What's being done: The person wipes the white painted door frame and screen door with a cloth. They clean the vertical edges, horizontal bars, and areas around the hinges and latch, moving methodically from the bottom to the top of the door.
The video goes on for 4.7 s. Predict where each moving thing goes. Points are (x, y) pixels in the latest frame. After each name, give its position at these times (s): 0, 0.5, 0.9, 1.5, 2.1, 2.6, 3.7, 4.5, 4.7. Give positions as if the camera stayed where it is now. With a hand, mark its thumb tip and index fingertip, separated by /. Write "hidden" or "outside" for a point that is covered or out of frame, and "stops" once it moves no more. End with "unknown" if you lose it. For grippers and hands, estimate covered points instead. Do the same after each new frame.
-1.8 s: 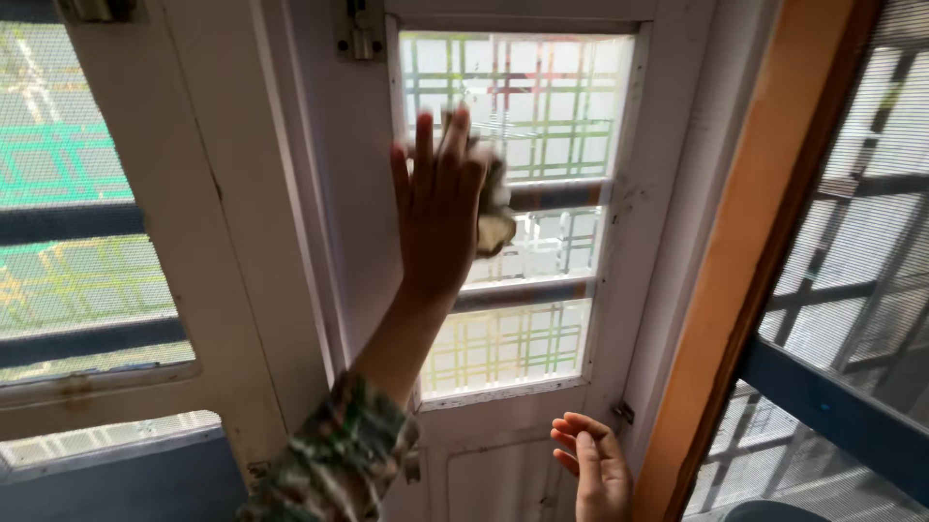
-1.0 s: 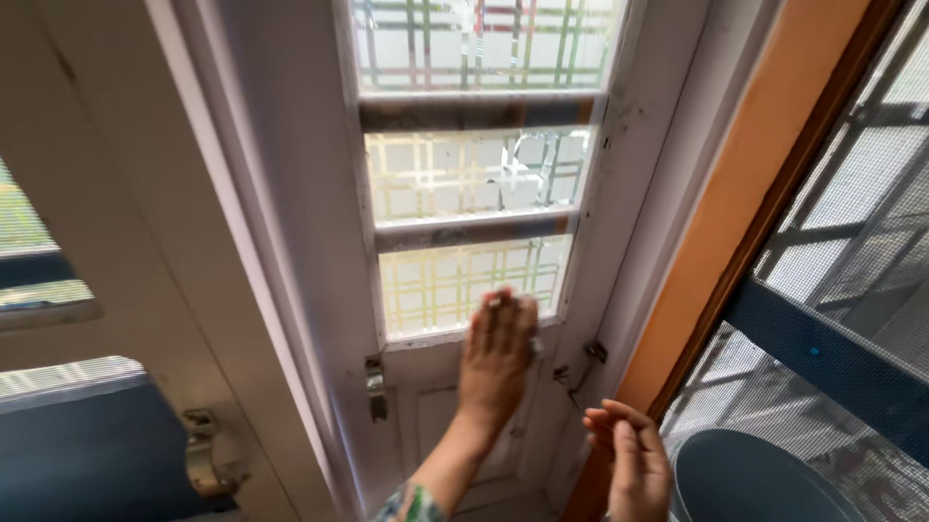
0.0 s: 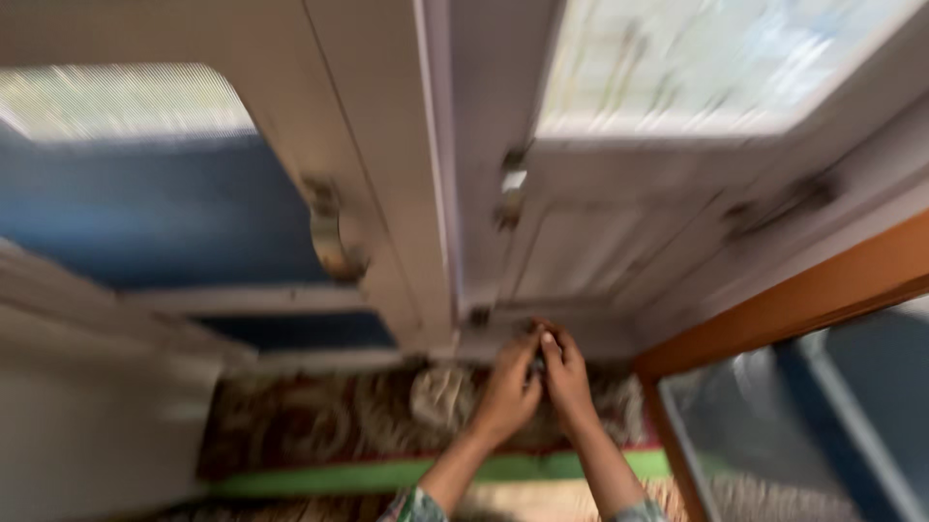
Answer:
grey-brown damp cloth: (536, 355) (520, 341) hidden hidden hidden hidden hidden hidden hidden
off-white cloth: (441, 396) (457, 360) (529, 361) outside hidden hidden (692, 6) (690, 9) outside
left hand: (536, 373)/(535, 330) (448, 355)/(436, 360) (508, 368)/(506, 352) (631, 176)/(624, 67) unknown
right hand: (547, 337)/(539, 323) (530, 364)/(534, 349) (554, 360)/(543, 349) (880, 36)/outside unknown

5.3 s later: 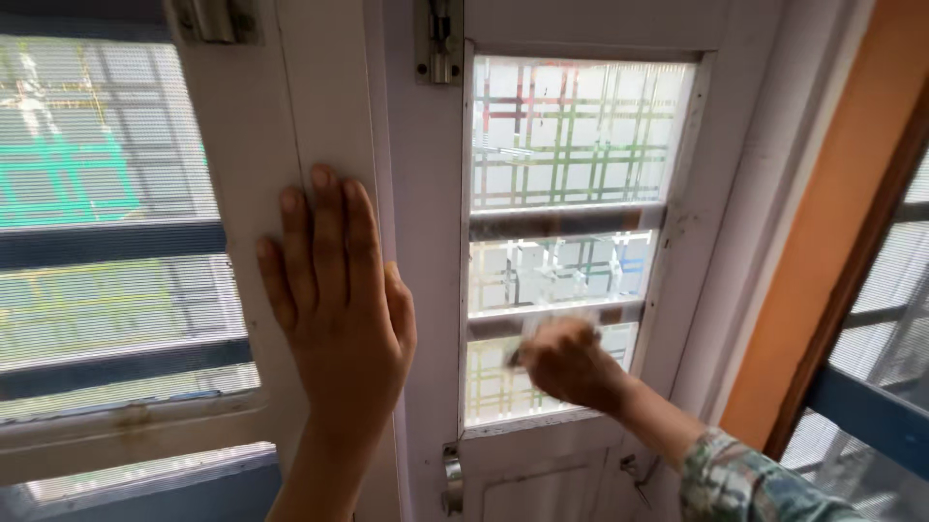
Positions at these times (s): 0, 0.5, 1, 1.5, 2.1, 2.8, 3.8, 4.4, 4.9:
off-white cloth: (555, 334) (589, 79) (680, 77) (638, 345) (543, 270) (524, 107) (649, 100) (566, 131) (653, 237)
left hand: (379, 263)/(351, 194) (389, 275)/(362, 207) (385, 277)/(355, 211) (391, 347)/(359, 293) (395, 379)/(370, 332) (401, 384)/(378, 338) (392, 390)/(370, 342) stops
right hand: (523, 324)/(553, 351) (531, 99)/(561, 46) (638, 122)/(677, 64) (601, 380)/(629, 340) (500, 296)/(497, 255) (498, 148)/(482, 85) (615, 127)/(611, 66) (535, 145)/(524, 99) (614, 264)/(639, 223)

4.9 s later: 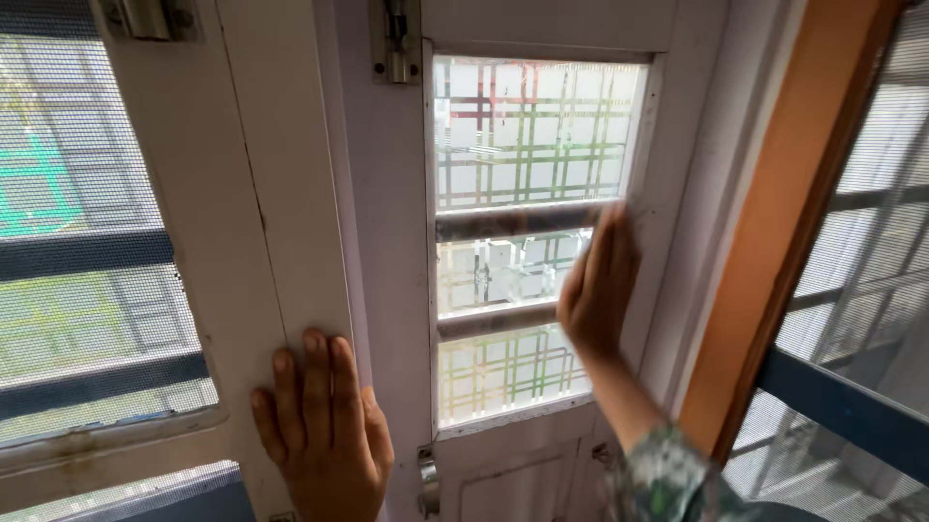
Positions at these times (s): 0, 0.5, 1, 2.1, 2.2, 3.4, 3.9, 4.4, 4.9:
off-white cloth: (618, 232) (542, 171) (611, 189) (518, 291) (497, 337) (494, 349) (568, 393) (567, 364) (590, 381)
left hand: (364, 390)/(337, 344) (367, 389)/(346, 342) (370, 393)/(349, 340) (368, 397)/(348, 350) (367, 393)/(346, 348) (379, 396)/(358, 355) (441, 475)/(417, 416) outside/(392, 477) (417, 498)/(350, 463)
right hand: (583, 258)/(606, 218) (508, 200)/(523, 155) (594, 212)/(581, 181) (487, 298)/(482, 259) (480, 368)/(460, 330) (467, 371)/(457, 331) (538, 393)/(544, 348) (548, 375)/(550, 347) (589, 369)/(601, 355)

